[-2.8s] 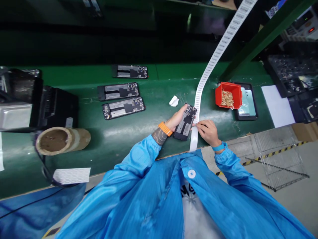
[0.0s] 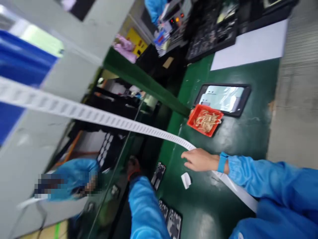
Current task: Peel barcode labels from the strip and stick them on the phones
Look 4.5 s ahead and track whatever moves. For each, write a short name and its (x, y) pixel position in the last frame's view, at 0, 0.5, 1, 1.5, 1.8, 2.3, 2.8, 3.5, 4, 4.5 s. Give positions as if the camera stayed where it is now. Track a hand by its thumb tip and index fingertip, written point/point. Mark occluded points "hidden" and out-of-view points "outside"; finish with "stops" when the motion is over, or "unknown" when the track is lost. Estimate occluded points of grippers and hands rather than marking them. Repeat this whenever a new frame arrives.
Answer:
black phone with open back: (143, 175) (122, 174) stops
black phone with open back: (158, 176) (158, 176) (159, 161) (193, 178) (193, 187) (191, 195) (193, 202) (195, 183) (195, 178) (196, 177)
long white barcode label strip: (149, 131) (149, 131) (149, 131) (149, 131) (149, 131) (149, 131) (149, 131) (177, 157) (175, 160) (178, 160)
right hand: (186, 164)/(182, 162) (188, 165)/(186, 164) (188, 162)/(188, 162) (191, 182)/(184, 173) (187, 192)/(185, 183) (191, 205)/(186, 191) (214, 178)/(208, 171) (218, 174)/(210, 173) (215, 174)/(214, 174) (215, 172)/(217, 173)

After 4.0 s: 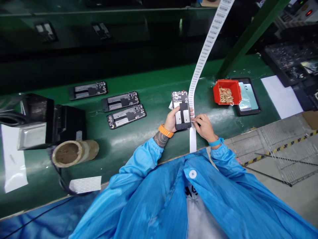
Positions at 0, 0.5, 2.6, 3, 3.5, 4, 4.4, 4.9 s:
black phone with open back: (181, 110) (181, 111) (145, 112) (160, 118) (163, 120) stops
long white barcode label strip: (193, 85) (196, 87) (201, 79) stops
right hand: (193, 122)/(190, 122) (195, 121)/(195, 122) (160, 127)/(161, 120) (171, 128)/(173, 126) (190, 115)/(190, 116) (187, 117)/(187, 118) (188, 116)/(188, 117) (183, 113)/(183, 114)

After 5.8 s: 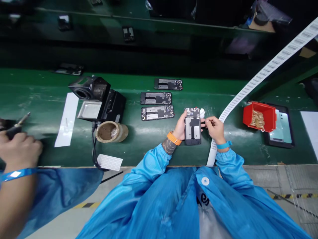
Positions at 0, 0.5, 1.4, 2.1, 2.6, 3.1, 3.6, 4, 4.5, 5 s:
black phone with open back: (193, 126) (193, 126) (193, 127) (193, 126) (193, 126) (188, 118) (192, 117) (184, 125) (185, 124) (198, 116)
left hand: (186, 111)/(202, 115) (187, 112)/(202, 115) (187, 113)/(204, 117) (186, 113)/(202, 116) (186, 112)/(202, 115) (179, 110)/(192, 107) (181, 110)/(192, 106) (168, 108)/(186, 106) (169, 107)/(187, 106) (185, 110)/(191, 109)
right hand: (206, 119)/(205, 122) (206, 120)/(205, 122) (205, 121)/(205, 123) (205, 121)/(205, 123) (205, 121)/(205, 122) (199, 126)/(200, 123) (203, 123)/(204, 125) (189, 138)/(188, 134) (191, 135)/(192, 129) (209, 118)/(208, 122)

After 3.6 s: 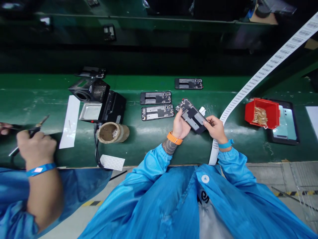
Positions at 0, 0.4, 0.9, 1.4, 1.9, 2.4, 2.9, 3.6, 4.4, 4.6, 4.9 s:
black phone with open back: (192, 116) (184, 124) (186, 124) (198, 115) (195, 114) (194, 116) (193, 116) (193, 117) (193, 117) (193, 117) (195, 114)
left hand: (181, 109)/(192, 105) (168, 108)/(186, 105) (168, 107)/(186, 105) (185, 109)/(191, 108) (195, 117)/(193, 111) (196, 118)/(196, 112) (195, 118)/(195, 112) (194, 117)/(196, 113) (184, 108)/(198, 110) (182, 108)/(197, 107) (182, 108)/(193, 105)
right hand: (204, 122)/(205, 123) (190, 137)/(189, 133) (192, 135)/(192, 128) (210, 117)/(208, 121) (205, 120)/(203, 122) (202, 122)/(202, 126) (201, 123)/(202, 126) (198, 126)/(202, 129) (198, 126)/(201, 129) (198, 124)/(200, 127) (199, 125)/(199, 124)

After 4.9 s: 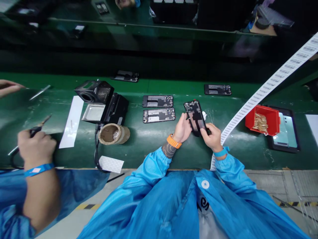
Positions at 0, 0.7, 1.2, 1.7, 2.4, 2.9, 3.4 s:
black phone with open back: (196, 118) (187, 124) (198, 121) (198, 122) (190, 84) hidden hidden
black phone with open back: (218, 90) (218, 90) (218, 90) (218, 90) (218, 90) (218, 90) (263, 84)
left hand: (183, 111)/(194, 110) (178, 112)/(193, 111) (188, 113)/(190, 116) (186, 112)/(187, 114) (182, 88)/(182, 88) unknown
right hand: (200, 129)/(199, 129) (192, 136)/(191, 129) (207, 123)/(205, 123) (207, 124)/(205, 124) (217, 117)/(214, 117) (205, 119)/(204, 118) (208, 119)/(205, 121)

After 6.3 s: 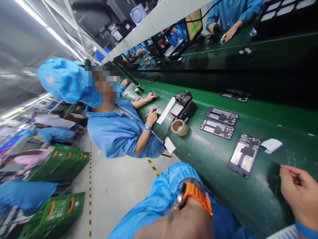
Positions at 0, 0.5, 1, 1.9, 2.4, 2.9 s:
long white barcode label strip: (283, 234) (283, 234) (283, 234) outside outside outside
right hand: (284, 171)/(283, 167) (304, 192)/(285, 180) unknown

